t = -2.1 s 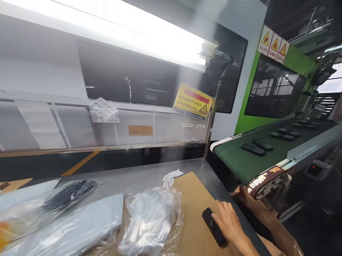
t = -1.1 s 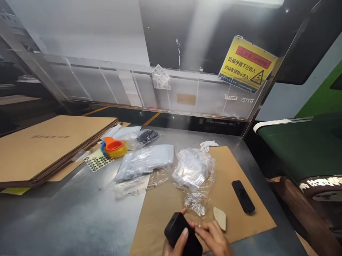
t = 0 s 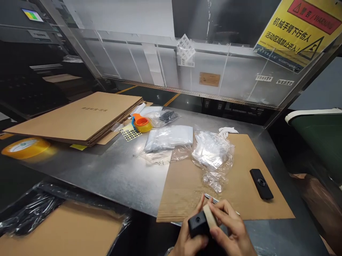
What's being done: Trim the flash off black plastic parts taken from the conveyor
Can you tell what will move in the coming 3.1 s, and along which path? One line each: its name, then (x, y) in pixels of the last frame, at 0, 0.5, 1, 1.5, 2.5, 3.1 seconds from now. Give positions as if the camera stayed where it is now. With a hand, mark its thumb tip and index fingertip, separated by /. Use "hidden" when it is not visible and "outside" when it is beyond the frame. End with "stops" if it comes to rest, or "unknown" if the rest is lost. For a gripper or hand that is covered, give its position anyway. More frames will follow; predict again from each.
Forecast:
black plastic shell: (200, 226) (195, 220) (198, 236) (199, 227) (189, 219) (186, 220)
beige wedge-shaped pad: (210, 217) (211, 220) (212, 224) (195, 250) (205, 233) (239, 188)
left hand: (204, 236)/(204, 207) (186, 193)/(202, 194) (192, 201)/(220, 214) (192, 199)/(211, 207) (189, 199)/(195, 201) (191, 203)/(191, 200)

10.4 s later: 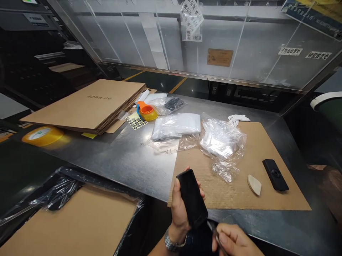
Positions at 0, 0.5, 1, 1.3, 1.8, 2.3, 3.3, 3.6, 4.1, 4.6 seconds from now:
black plastic shell: (192, 198) (198, 202) (203, 207) (206, 208) (206, 207) (207, 208) (219, 229) (220, 229) (218, 224) (210, 220)
silver utility knife: (213, 231) (211, 234) (215, 249) (215, 237) (218, 222) (220, 222) (229, 198) (236, 194) (234, 197) (227, 221)
left hand: (179, 179)/(188, 168) (187, 178)/(197, 175) (197, 180)/(212, 195) (199, 181)/(214, 197) (198, 183)/(203, 177) (199, 182)/(212, 188) (215, 196)/(232, 222) (215, 195)/(233, 230) (213, 196)/(221, 195) (205, 187)/(220, 204)

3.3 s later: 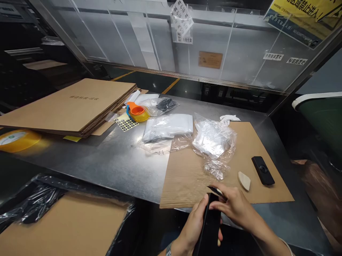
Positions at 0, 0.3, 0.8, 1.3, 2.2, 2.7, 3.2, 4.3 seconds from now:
black plastic shell: (210, 224) (211, 224) (208, 219) (201, 216) (208, 192) (211, 186) (213, 189) (213, 189)
silver utility knife: (217, 193) (223, 189) (222, 193) (216, 216) (232, 175) (235, 182) (239, 190) (239, 190)
small clear plastic bag: hidden hidden hidden hidden hidden (213, 148) (212, 152) (221, 158)
left hand: (206, 193)/(222, 217) (206, 193)/(223, 224) (204, 193)/(213, 192) (197, 185)/(211, 201) (204, 175)/(208, 175) (207, 176)/(205, 168) (212, 163)/(215, 159) (220, 156)/(222, 151)
right hand: (209, 204)/(211, 197) (215, 189)/(220, 200) (212, 193)/(215, 209) (205, 232)/(205, 198) (235, 181)/(234, 173) (211, 154)/(213, 154) (214, 151)/(216, 149) (227, 155)/(224, 157)

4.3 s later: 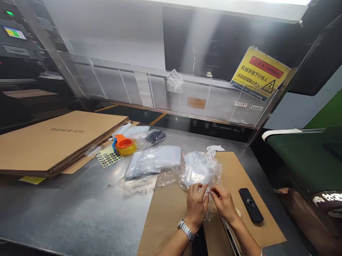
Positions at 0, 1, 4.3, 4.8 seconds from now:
black plastic shell: (199, 241) outside hidden hidden
black plastic shell: hidden hidden outside (337, 154)
small clear plastic bag: (207, 194) (199, 234) hidden hidden
left hand: (206, 192)/(208, 185) (192, 242)/(197, 240) unknown
right hand: (212, 190)/(210, 193) outside (259, 189)/(258, 182) (327, 153)/(330, 151)

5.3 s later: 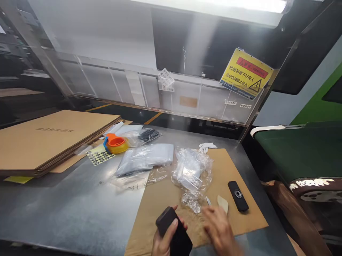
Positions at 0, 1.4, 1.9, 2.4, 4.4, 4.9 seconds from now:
black plastic shell: (174, 232) outside (168, 252) (171, 249) outside (159, 242)
beige wedge-shaped pad: (223, 205) outside (178, 239) hidden (173, 225) (185, 250)
left hand: (177, 219)/(177, 207) outside (169, 241)/(173, 215) (159, 218)/(176, 210) (173, 232)/(174, 227) (164, 226)/(164, 221)
right hand: (203, 225)/(201, 211) outside (183, 254)/(179, 228) unknown

